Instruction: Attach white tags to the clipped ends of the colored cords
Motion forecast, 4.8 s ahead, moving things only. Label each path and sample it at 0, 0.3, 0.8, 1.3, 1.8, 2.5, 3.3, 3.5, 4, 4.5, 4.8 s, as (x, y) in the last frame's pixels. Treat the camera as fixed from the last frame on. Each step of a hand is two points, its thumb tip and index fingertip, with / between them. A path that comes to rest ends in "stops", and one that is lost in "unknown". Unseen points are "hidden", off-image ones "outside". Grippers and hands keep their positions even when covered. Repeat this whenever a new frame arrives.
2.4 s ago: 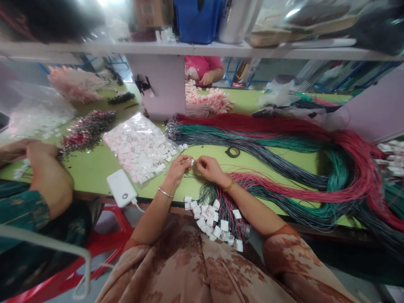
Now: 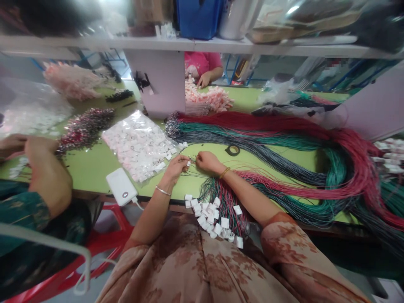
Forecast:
left hand: (190, 162)/(188, 161) (190, 162)/(189, 161) (190, 160)/(189, 158) (192, 160)/(190, 159) (195, 161)/(193, 161) (195, 160)/(194, 157) (197, 162)/(196, 162) (196, 161)/(196, 161) (233, 205)/(235, 202) (164, 165)/(169, 164) (167, 164)/(171, 159)
right hand: (198, 160)/(198, 162) (203, 157)/(203, 158) (197, 159)/(199, 162) (200, 165)/(201, 169) (198, 166)/(202, 171) (200, 160)/(201, 162) (199, 164)/(200, 167) (199, 165)/(199, 166) (199, 162)/(199, 165) (192, 169)/(192, 168) (192, 165)/(190, 165)

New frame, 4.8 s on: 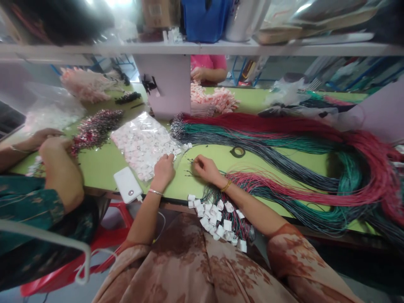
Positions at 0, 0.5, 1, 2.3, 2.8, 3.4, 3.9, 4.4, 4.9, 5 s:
small white tag: (173, 157) (193, 154) (197, 160) (190, 164) (191, 160) (192, 159) (193, 159) (193, 159) (188, 166) (190, 169)
left hand: (171, 164)/(176, 159) (194, 156)/(192, 151) (198, 159)/(193, 158) (189, 163)/(189, 161) (192, 158)/(189, 158) (192, 158)/(190, 157) (193, 158)/(190, 157) (194, 158)/(192, 157) (190, 164)/(189, 164) (190, 166)/(190, 167)
right hand: (196, 165)/(194, 166) (202, 159)/(203, 162) (199, 163)/(201, 167) (204, 162)/(205, 163) (205, 155)/(204, 158) (200, 161)/(202, 165) (200, 161)/(202, 164) (196, 160)/(199, 165) (198, 162)/(200, 165) (199, 165)/(200, 166)

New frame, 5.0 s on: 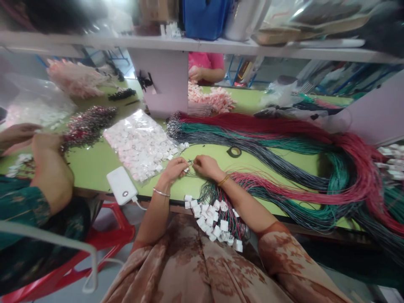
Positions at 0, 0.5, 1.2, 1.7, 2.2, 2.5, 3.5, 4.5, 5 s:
small white tag: (187, 169) (189, 161) (188, 160) (191, 162) hidden hidden hidden hidden hidden
left hand: (187, 166)/(186, 166) (189, 159)/(187, 158) (190, 159)/(187, 158) (193, 160)/(192, 161) unknown
right hand: (196, 165)/(197, 166) (196, 155)/(197, 158) (196, 162)/(198, 168) (195, 164)/(195, 167) (197, 158)/(198, 164) (188, 175)/(190, 176) (195, 160)/(197, 161) (197, 161)/(201, 165) (197, 159)/(202, 164)

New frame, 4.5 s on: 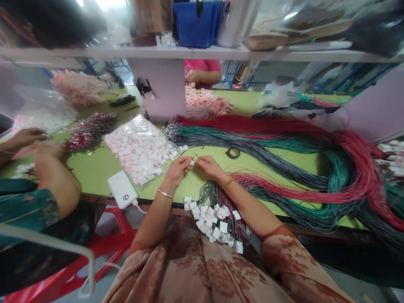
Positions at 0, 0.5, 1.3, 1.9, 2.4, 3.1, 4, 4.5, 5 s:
left hand: (193, 160)/(193, 160) (191, 156)/(191, 157) (191, 157)/(189, 160) (193, 158)/(188, 165) (191, 162)/(186, 166) (190, 161)/(188, 162) (191, 164)/(187, 167) (190, 162)/(187, 165) (191, 161)/(189, 162)

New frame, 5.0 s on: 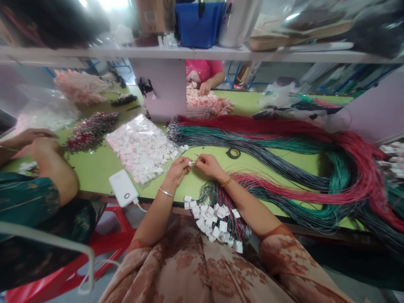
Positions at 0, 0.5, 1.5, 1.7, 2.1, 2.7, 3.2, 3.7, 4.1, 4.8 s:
small white tag: hidden hidden hidden hidden hidden hidden (174, 155) (186, 157) (189, 160) (188, 162)
left hand: (192, 160)/(189, 162) (192, 159)/(192, 162) (192, 161)/(191, 163) (192, 161)/(191, 162) (193, 166)/(190, 171) (172, 159)/(175, 157) (174, 160)/(175, 158) (185, 157)/(185, 156) (189, 159)/(189, 158) (188, 161)/(188, 161)
right hand: (197, 164)/(199, 166) (195, 165)/(198, 168) (198, 159)/(199, 162) (198, 159)/(199, 162) (199, 154)/(200, 158) (194, 158)/(196, 162) (194, 159)/(197, 160) (195, 162)/(196, 166) (194, 163)/(196, 167) (195, 159)/(196, 163)

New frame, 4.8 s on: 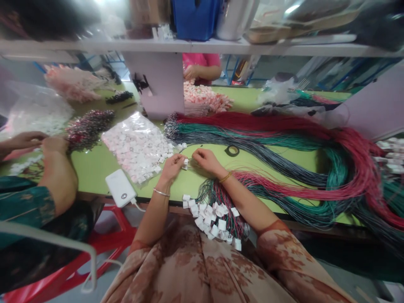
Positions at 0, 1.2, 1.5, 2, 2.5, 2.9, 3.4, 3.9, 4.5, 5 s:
small white tag: (186, 161) (188, 161) (189, 162) (187, 172) (187, 161) (188, 162) (191, 161) (191, 163) hidden hidden
bundle of colored cords with white tags: (223, 205) (223, 205) (223, 205) (223, 205) (223, 205) (223, 205) (223, 205) (223, 205) (229, 196) (229, 199)
left hand: (186, 159)/(186, 160) (189, 161)/(187, 159) (190, 162)/(188, 160) (191, 171)/(189, 171) (188, 159)/(186, 159) (190, 159)/(188, 160) (192, 158)/(189, 160) (193, 158)/(190, 160) (224, 189)/(219, 171) (219, 197)/(236, 187)
right hand: (193, 157)/(194, 161) (193, 163)/(194, 164) (192, 163)/(194, 166) (193, 166)/(193, 166) (195, 160)/(196, 163) (194, 163)/(196, 165) (193, 162)/(195, 165) (193, 162)/(195, 166) (241, 192)/(236, 166) (242, 185)/(240, 167)

